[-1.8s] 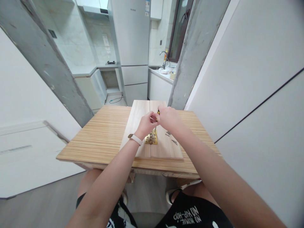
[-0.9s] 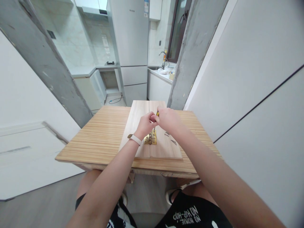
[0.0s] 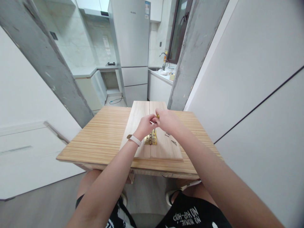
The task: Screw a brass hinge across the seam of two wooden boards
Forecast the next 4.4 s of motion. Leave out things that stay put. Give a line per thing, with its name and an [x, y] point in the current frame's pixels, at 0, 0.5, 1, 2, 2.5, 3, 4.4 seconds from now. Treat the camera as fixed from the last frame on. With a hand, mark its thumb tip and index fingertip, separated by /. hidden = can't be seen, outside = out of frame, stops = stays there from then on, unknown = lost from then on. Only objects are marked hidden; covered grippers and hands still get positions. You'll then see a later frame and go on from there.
yellow and black screwdriver: [157, 118] [157, 119] [157, 121] [193, 130] [192, 136] [182, 129] hidden
small metal screw: hidden hidden [155, 131] [167, 132] [168, 134] [166, 136] hidden
left hand: [158, 124]/[157, 123] [158, 124]/[156, 122] [154, 131]/[155, 131] [167, 132]/[167, 133] [167, 132]/[166, 133] [146, 127]/[146, 129] [140, 133]/[141, 132]
right hand: [155, 118]/[157, 118] [156, 121]/[156, 116] [160, 121]/[155, 119] [200, 132]/[197, 130] [198, 138]/[197, 136] [183, 127]/[187, 123] unknown

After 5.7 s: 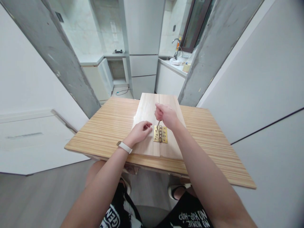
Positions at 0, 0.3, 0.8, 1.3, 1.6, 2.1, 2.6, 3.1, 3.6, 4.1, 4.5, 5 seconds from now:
left hand: [153, 128]/[153, 126] [161, 119]/[163, 114] [159, 119]/[159, 117] [158, 120]/[158, 119] [161, 119]/[161, 115] [161, 121]/[162, 117] [160, 121]/[159, 120] [160, 121]/[161, 114] [161, 121]/[160, 119] stops
right hand: [155, 102]/[162, 115] [157, 102]/[158, 110] [154, 108]/[162, 110] [157, 110]/[160, 113] [162, 114]/[161, 116] [162, 116]/[157, 117] [157, 109]/[163, 112] [160, 114]/[157, 116] [161, 117]/[157, 117] [159, 110]/[162, 114] [161, 116]/[159, 117] [158, 118]/[157, 112]

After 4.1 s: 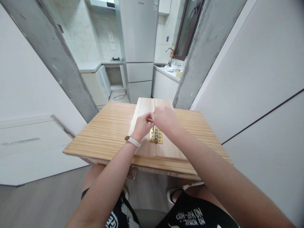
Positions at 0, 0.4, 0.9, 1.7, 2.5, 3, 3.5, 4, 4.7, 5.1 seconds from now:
right hand: [153, 113]/[156, 116] [155, 118]/[153, 119] [152, 120]/[151, 115] [154, 117]/[153, 118] [150, 115]/[158, 114] [155, 118]/[153, 118] [154, 120]/[153, 116] [153, 115]/[154, 117] [151, 118]/[153, 112] [152, 115]/[154, 116]

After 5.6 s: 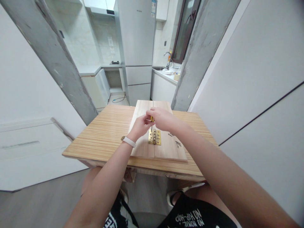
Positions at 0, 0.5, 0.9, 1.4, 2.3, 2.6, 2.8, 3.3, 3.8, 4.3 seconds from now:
yellow and black screwdriver: [152, 120] [153, 121] [153, 122] [153, 120] [154, 119] [154, 121] [153, 121] [153, 121] [182, 120] [199, 139]
small metal screw: hidden hidden hidden hidden hidden [153, 130] [153, 130] [153, 129] [167, 133] [173, 137]
left hand: [154, 123]/[152, 122] [154, 124]/[154, 121] [155, 123]/[155, 120] [154, 123]/[154, 122] [156, 125]/[155, 121] [151, 130]/[153, 130] [152, 129]/[153, 131] [152, 129]/[152, 132] [163, 133]/[164, 134] [169, 136]/[172, 138]
right hand: [154, 120]/[151, 120] [152, 116]/[153, 117] [155, 120]/[151, 121] [152, 116]/[154, 116] [153, 117]/[153, 117] [155, 119]/[150, 117] [155, 121]/[148, 118] [159, 122]/[150, 121] [187, 121]/[187, 118] [204, 142]/[207, 142]

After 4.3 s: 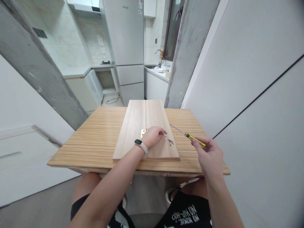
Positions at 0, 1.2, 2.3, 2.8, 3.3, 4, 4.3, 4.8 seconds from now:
yellow and black screwdriver: [189, 136] [165, 127] [116, 132] stops
pale wooden board: [133, 127] [133, 127] [126, 130] [109, 133] [93, 132] [82, 132] [79, 132] [79, 132]
pale wooden board: [159, 125] [159, 125] [152, 129] [135, 132] [115, 130] [105, 130] stops
left hand: [161, 136]/[163, 136] [119, 143]/[121, 139] [114, 146]/[113, 142] [94, 147]/[93, 144] [78, 144]/[76, 142] [68, 144]/[66, 140] [113, 158]/[117, 157] [133, 163]/[138, 160]
right hand: [193, 139]/[196, 139] [166, 129]/[168, 131] [163, 143]/[161, 140] [143, 145]/[144, 143] [122, 144]/[126, 148] [113, 144]/[115, 143] [131, 144]/[131, 145] [143, 148]/[142, 148]

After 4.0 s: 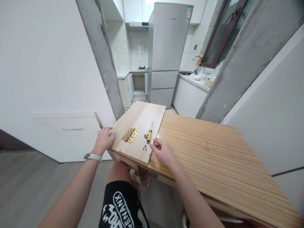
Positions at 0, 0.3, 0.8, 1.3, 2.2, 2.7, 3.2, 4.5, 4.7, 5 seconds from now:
pale wooden board: [126, 126] [127, 126] [127, 126] [127, 126] [128, 125] [129, 125] [142, 129] [184, 136] [185, 136] [187, 133]
pale wooden board: [146, 129] [147, 130] [147, 130] [147, 130] [149, 130] [150, 130] [164, 134] [212, 142] [215, 143] [221, 139]
left hand: [115, 133]/[114, 130] [154, 159]/[157, 158] [172, 170]/[177, 169] [112, 130]/[111, 128] [113, 132]/[113, 131] [113, 133]/[114, 131] [125, 139]/[124, 139] [162, 145]/[159, 148] [163, 145]/[159, 148] [164, 145]/[161, 143]
right hand: [151, 145]/[152, 144] [168, 149]/[167, 150] [180, 158]/[178, 157] [158, 158]/[159, 151] [148, 153]/[148, 147] [152, 150]/[151, 145] [170, 157]/[167, 152] [224, 170]/[218, 161] [226, 168]/[220, 164] [220, 164]/[216, 164]

